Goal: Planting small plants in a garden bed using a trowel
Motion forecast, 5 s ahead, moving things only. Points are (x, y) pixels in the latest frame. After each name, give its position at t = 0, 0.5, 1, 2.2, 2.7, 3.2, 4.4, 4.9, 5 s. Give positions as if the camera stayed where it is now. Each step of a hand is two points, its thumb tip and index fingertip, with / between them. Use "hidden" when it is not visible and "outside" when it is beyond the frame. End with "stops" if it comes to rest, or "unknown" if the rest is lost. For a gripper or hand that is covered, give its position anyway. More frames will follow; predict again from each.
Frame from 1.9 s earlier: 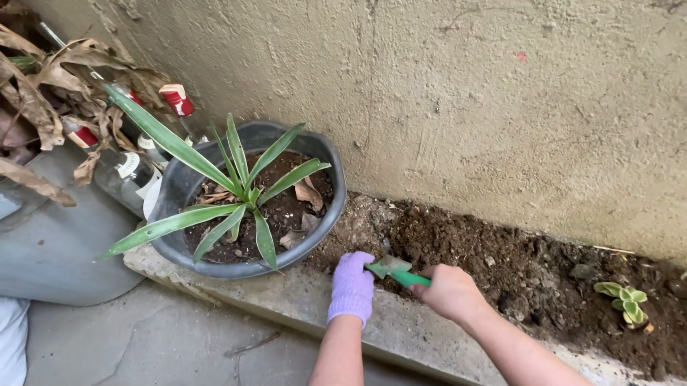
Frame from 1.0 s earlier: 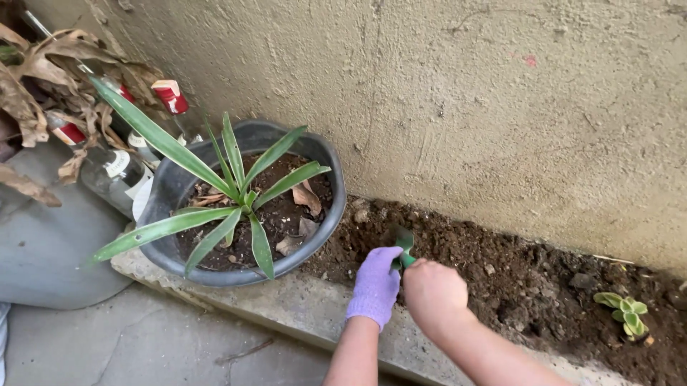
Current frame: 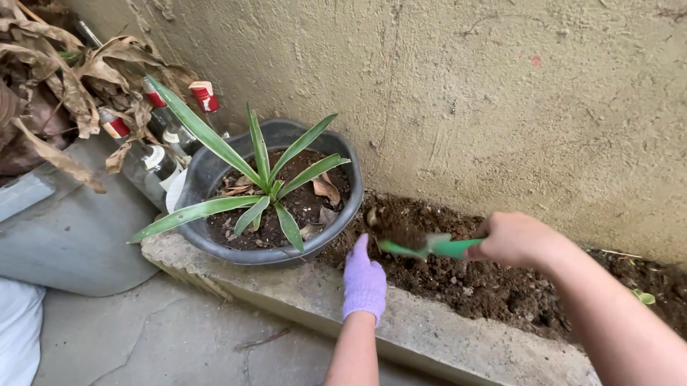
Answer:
green hand trowel: (430, 248) (407, 260) (422, 275) (449, 270) (411, 271) (429, 278) (463, 274) (461, 298) (457, 299)
left hand: (376, 267)/(369, 236) (358, 274)/(371, 250) (393, 259)/(403, 236) (416, 279)/(416, 282) (382, 273)/(387, 269) (395, 257)/(403, 237) (425, 276)/(428, 278) (418, 286)/(429, 278) (421, 283)/(430, 266)
right hand: (467, 252)/(478, 250) (418, 267)/(434, 273) (445, 289)/(447, 301) (482, 271)/(468, 269) (419, 277)/(418, 271) (453, 289)/(438, 288) (483, 275)/(479, 272) (482, 313)/(480, 302) (484, 320)/(482, 306)

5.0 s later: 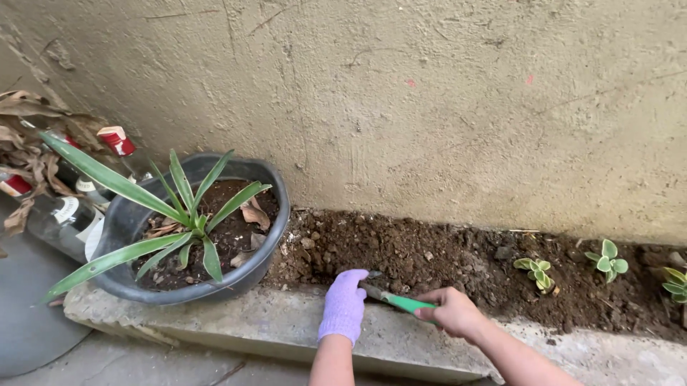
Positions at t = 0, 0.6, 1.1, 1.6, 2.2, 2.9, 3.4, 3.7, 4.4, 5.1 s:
green hand trowel: (392, 299) (470, 272) (421, 270) (500, 286) (508, 286) (504, 299) (505, 295) (523, 262) (487, 272) (409, 264)
left hand: (358, 291)/(365, 273) (394, 258)/(403, 234) (407, 275)/(401, 240) (445, 278)/(454, 255) (435, 281)/(440, 255) (417, 284)/(424, 260) (393, 293)/(398, 264) (415, 285)/(417, 258) (386, 280)/(385, 254) (342, 286)/(331, 259)
right hand: (415, 315)/(415, 302) (513, 297)/(506, 284) (440, 285)/(443, 278) (535, 301)/(530, 299) (548, 304)/(550, 320) (540, 316)/(545, 334) (541, 308)/(547, 314) (571, 286)/(563, 282) (510, 312)/(515, 302) (451, 292)/(438, 272)

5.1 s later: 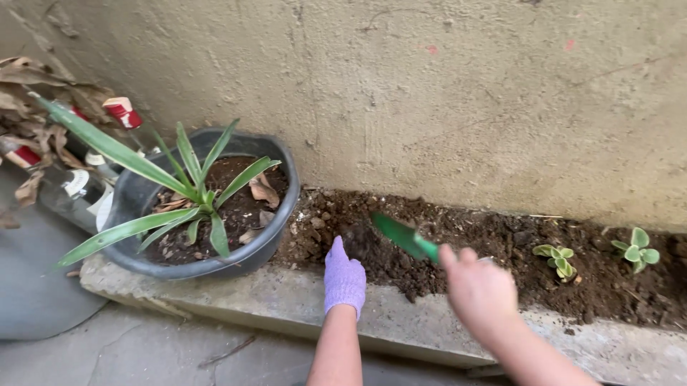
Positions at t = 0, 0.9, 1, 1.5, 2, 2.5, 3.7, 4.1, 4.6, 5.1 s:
green hand trowel: (418, 243) (425, 245) (419, 236) (457, 232) (433, 237) (396, 234) (428, 272) (507, 274) (530, 268) (537, 279)
left hand: (348, 264)/(337, 237) (337, 259)/(331, 231) (345, 260)/(338, 232) (366, 258)/(341, 225) (369, 274)/(353, 231) (353, 254)/(320, 233) (381, 251)/(374, 234) (450, 317)/(445, 269) (426, 264)/(404, 246) (480, 293)/(490, 282)
right hand: (461, 273)/(448, 252) (450, 272)/(446, 249) (448, 262)/(438, 238) (492, 248)/(494, 249) (476, 268)/(459, 243) (433, 260)/(421, 236) (466, 308)/(466, 281) (550, 316)/(553, 285) (574, 311)/(566, 281) (575, 329)/(575, 299)

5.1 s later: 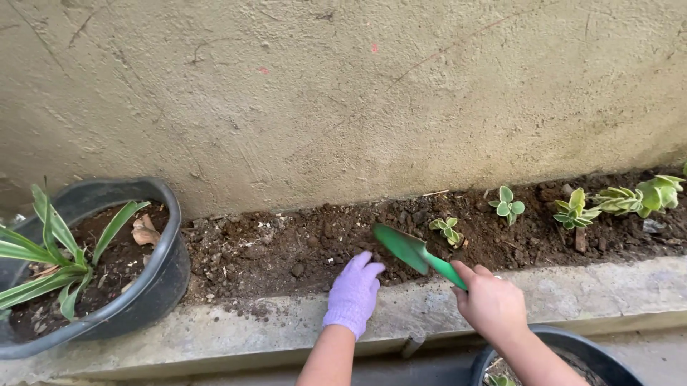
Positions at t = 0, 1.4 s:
green hand trowel: (422, 254) (434, 281)
left hand: (373, 280)/(383, 267) (380, 267)/(386, 273)
right hand: (456, 290)/(454, 263) (454, 325)/(466, 308)

